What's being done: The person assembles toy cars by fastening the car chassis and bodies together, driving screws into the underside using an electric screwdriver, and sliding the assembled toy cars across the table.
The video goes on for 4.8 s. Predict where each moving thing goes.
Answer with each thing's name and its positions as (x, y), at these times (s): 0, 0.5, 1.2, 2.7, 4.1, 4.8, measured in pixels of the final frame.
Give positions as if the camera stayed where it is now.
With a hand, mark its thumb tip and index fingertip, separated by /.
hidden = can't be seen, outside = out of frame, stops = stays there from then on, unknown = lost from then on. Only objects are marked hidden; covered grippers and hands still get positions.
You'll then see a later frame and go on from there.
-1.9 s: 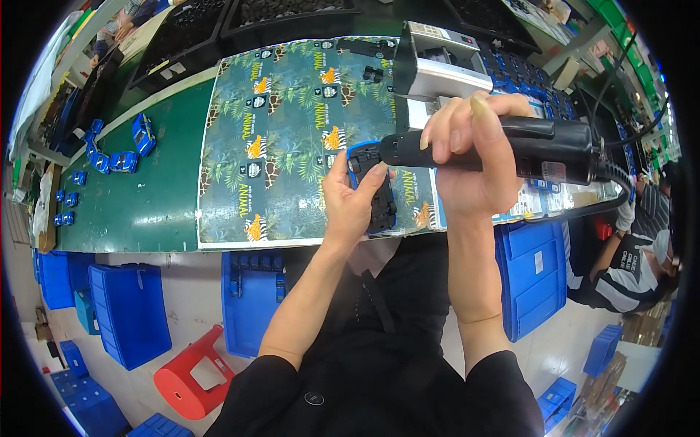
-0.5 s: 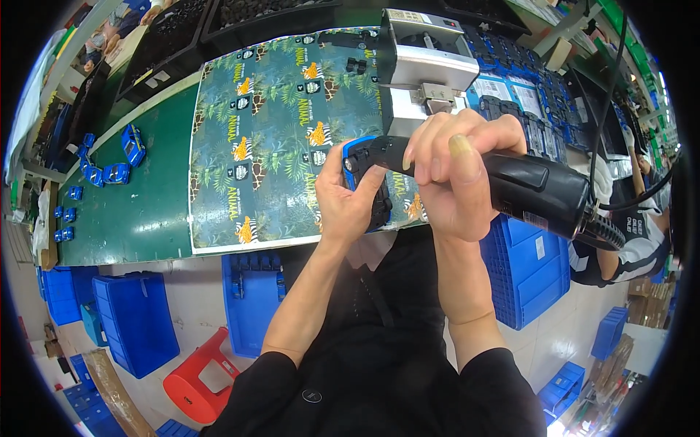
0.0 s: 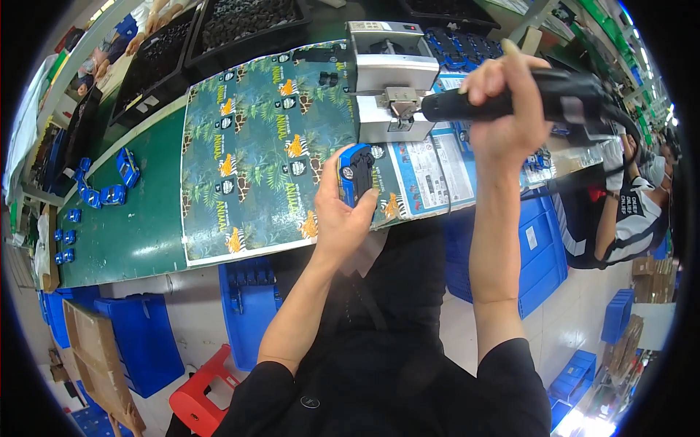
black electric screwdriver: (520, 98) (450, 58) (461, 205) (469, 172) (560, 224) (489, 92)
blue toy car with black chassis: (357, 180) (344, 185) (347, 182) (248, 182) (126, 197) (126, 197)
blue toy car with black chassis: (462, 121) (462, 121) (462, 121) (462, 121) (483, 139) (339, 191)
left hand: (373, 187)/(359, 155) (365, 183)/(347, 153) (365, 181)/(348, 154) (263, 212)/(251, 168) (482, 151)/(481, 114) (337, 165)/(340, 164)
right hand: (515, 62)/(504, 63) (404, 42)/(416, 66) (422, 202)/(430, 193) (469, 150)/(468, 153) (532, 233)/(535, 216) (440, 64)/(457, 63)

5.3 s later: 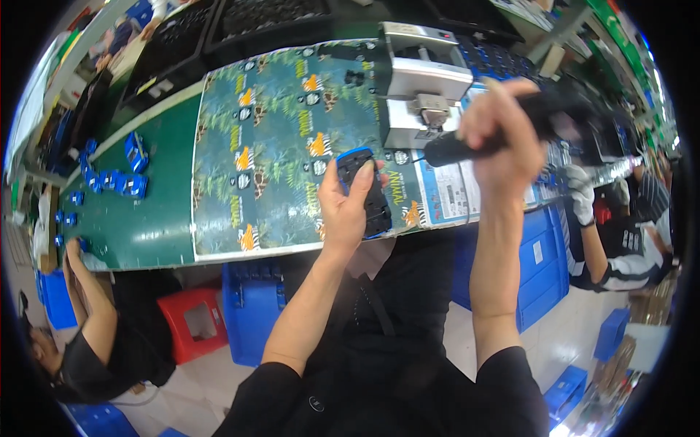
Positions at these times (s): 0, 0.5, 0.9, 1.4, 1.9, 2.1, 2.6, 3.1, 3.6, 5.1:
black electric screwdriver: (520, 129) (474, 162) (480, 171) (468, 180) (486, 213) (522, 184) (500, 85) (505, 192) (476, 211) (506, 179)
blue toy car with black chassis: (364, 193) (362, 192) (361, 189) (364, 187) (371, 194) (386, 197) (383, 191) (366, 182) (371, 180) (99, 223)
left hand: (369, 168)/(368, 160) (369, 165)/(368, 159) (372, 165)/(367, 159) (379, 170)/(369, 159) (393, 182)/(374, 159) (407, 203)/(384, 158) (398, 200)/(379, 162) (377, 185)/(356, 154) (383, 184)/(366, 156) (190, 235)/(157, 206)
right hand: (496, 92)/(499, 97) (456, 129)/(457, 128) (472, 143)/(472, 139) (432, 155)/(447, 156) (473, 191)/(479, 189) (542, 166)/(536, 164) (458, 56)/(473, 64) (497, 178)/(492, 180) (406, 232)/(432, 210) (515, 160)/(510, 159)

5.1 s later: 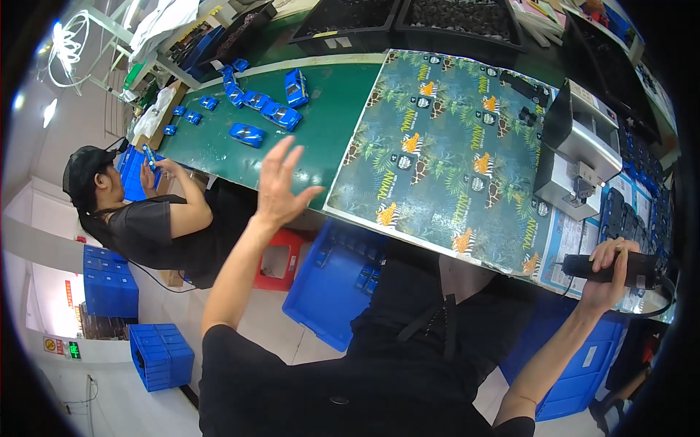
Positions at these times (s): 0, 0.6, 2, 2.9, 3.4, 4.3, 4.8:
black electric screwdriver: (608, 268) (626, 339) (650, 213) (618, 261) (603, 270) (639, 195) (615, 277)
blue toy car with black chassis: (247, 134) (198, 124) stops
blue toy car with black chassis: (612, 213) (609, 222) (528, 241) (527, 249) (529, 245) (535, 232) (530, 225)
left hand: (323, 186)/(307, 146) (604, 232)/(605, 187) (525, 218)/(524, 215) (530, 227)/(528, 219) (532, 228)/(529, 221) (520, 228)/(519, 189) (519, 221)/(514, 178)
right hand: (621, 254)/(618, 252) (608, 328)/(617, 319) (637, 168)/(641, 178) (619, 237)/(617, 239) (585, 241)/(597, 246) (626, 155)/(628, 166) (626, 268)/(618, 261)

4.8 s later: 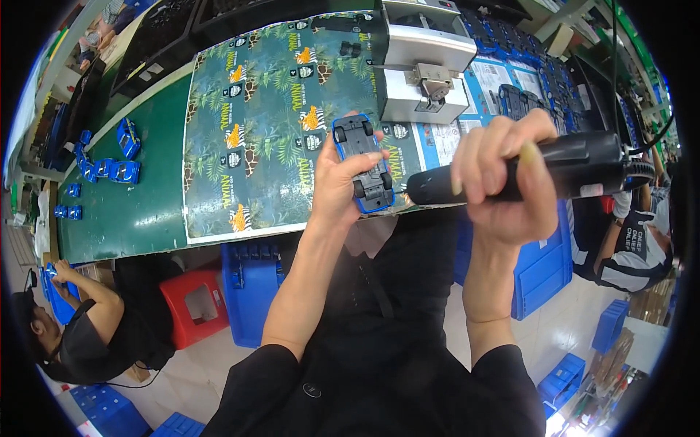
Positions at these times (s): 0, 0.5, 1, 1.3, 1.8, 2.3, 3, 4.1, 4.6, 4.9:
black electric screwdriver: (520, 173) (506, 184) (482, 191) (485, 195) (514, 204) (502, 170) (558, 248) (541, 200) (525, 71) (500, 44)
blue toy car with black chassis: (363, 164) (363, 161) (361, 157) (364, 159) (329, 168) (140, 197) (78, 208) stops
blue toy car with black chassis: (512, 104) (512, 104) (512, 104) (512, 104) (512, 104) (512, 104) (540, 125) (393, 205) (386, 166) (386, 165)
left hand: (378, 158)/(358, 117) (380, 157)/(360, 118) (379, 155)/(362, 119) (376, 156)/(362, 119) (363, 138)/(360, 114) (175, 223)/(140, 186) (518, 110)/(504, 79) (401, 181)/(398, 170) (389, 152)/(386, 143) (390, 152)/(386, 143)
right hand: (532, 156)/(514, 152) (483, 182)/(482, 164) (445, 217)/(458, 182) (452, 224)/(459, 185) (535, 223)/(518, 190) (516, 155)/(505, 148) (517, 267)/(524, 244) (578, 198)/(567, 177) (491, 28)/(495, 43) (444, 18)/(459, 30)

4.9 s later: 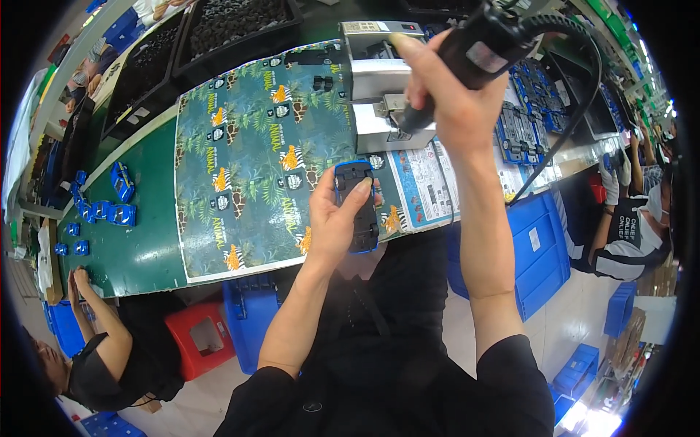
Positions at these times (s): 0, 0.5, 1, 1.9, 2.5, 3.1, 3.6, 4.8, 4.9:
black electric screwdriver: (462, 68) (480, 173) (461, 178) (525, 109) (486, 171) (442, 215) (439, 215) (467, 184) (494, 216)
blue toy car with black chassis: (357, 206) (357, 209) (357, 207) (331, 186) (339, 191) (335, 194) (337, 191) (94, 264) (91, 256)
left hand: (368, 184)/(364, 174) (374, 182)/(369, 170) (380, 183)/(372, 166) (328, 169)/(318, 150) (355, 184)/(338, 152) (357, 186)/(341, 159) (357, 184)/(345, 161) (190, 262)/(151, 234) (259, 229)/(236, 202)
right hand: (402, 50)/(419, 60) (463, 142)/(462, 138) (387, 158)/(430, 151) (497, 68)/(495, 74) (493, 137)/(481, 145) (396, 216)/(412, 207) (407, 224)/(417, 207) (476, 160)/(468, 161) (495, 198)/(488, 196)

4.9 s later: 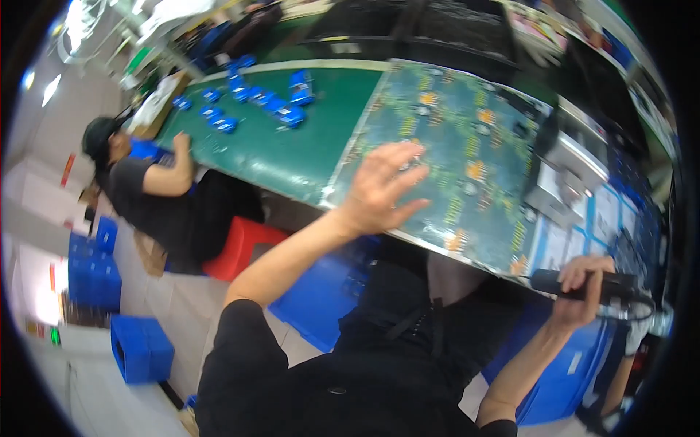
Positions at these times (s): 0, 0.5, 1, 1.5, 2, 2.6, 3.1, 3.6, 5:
black electric screwdriver: (585, 286) (592, 340) (609, 343) (630, 221) (611, 175) (614, 251) (612, 251) (598, 243) (632, 214)
blue toy car with black chassis: hidden (614, 241) (608, 250) (505, 224) (501, 225) (499, 226) (501, 228) (503, 229) (492, 194)
left hand: (415, 203)/(420, 171) (614, 231)/(607, 204) (606, 240)/(604, 218) (502, 204)/(500, 202) (506, 212)/(505, 206) (480, 186)/(504, 209) (504, 206)/(505, 211) (508, 213)/(507, 212) (484, 189)/(481, 168)
right hand: (593, 272)/(587, 269) (567, 346)/(575, 332) (585, 340)/(594, 329) (627, 188)/(629, 195) (597, 144)/(600, 161) (637, 238)/(630, 236) (638, 238)/(630, 237) (599, 217)/(596, 220) (632, 184)/(628, 187)

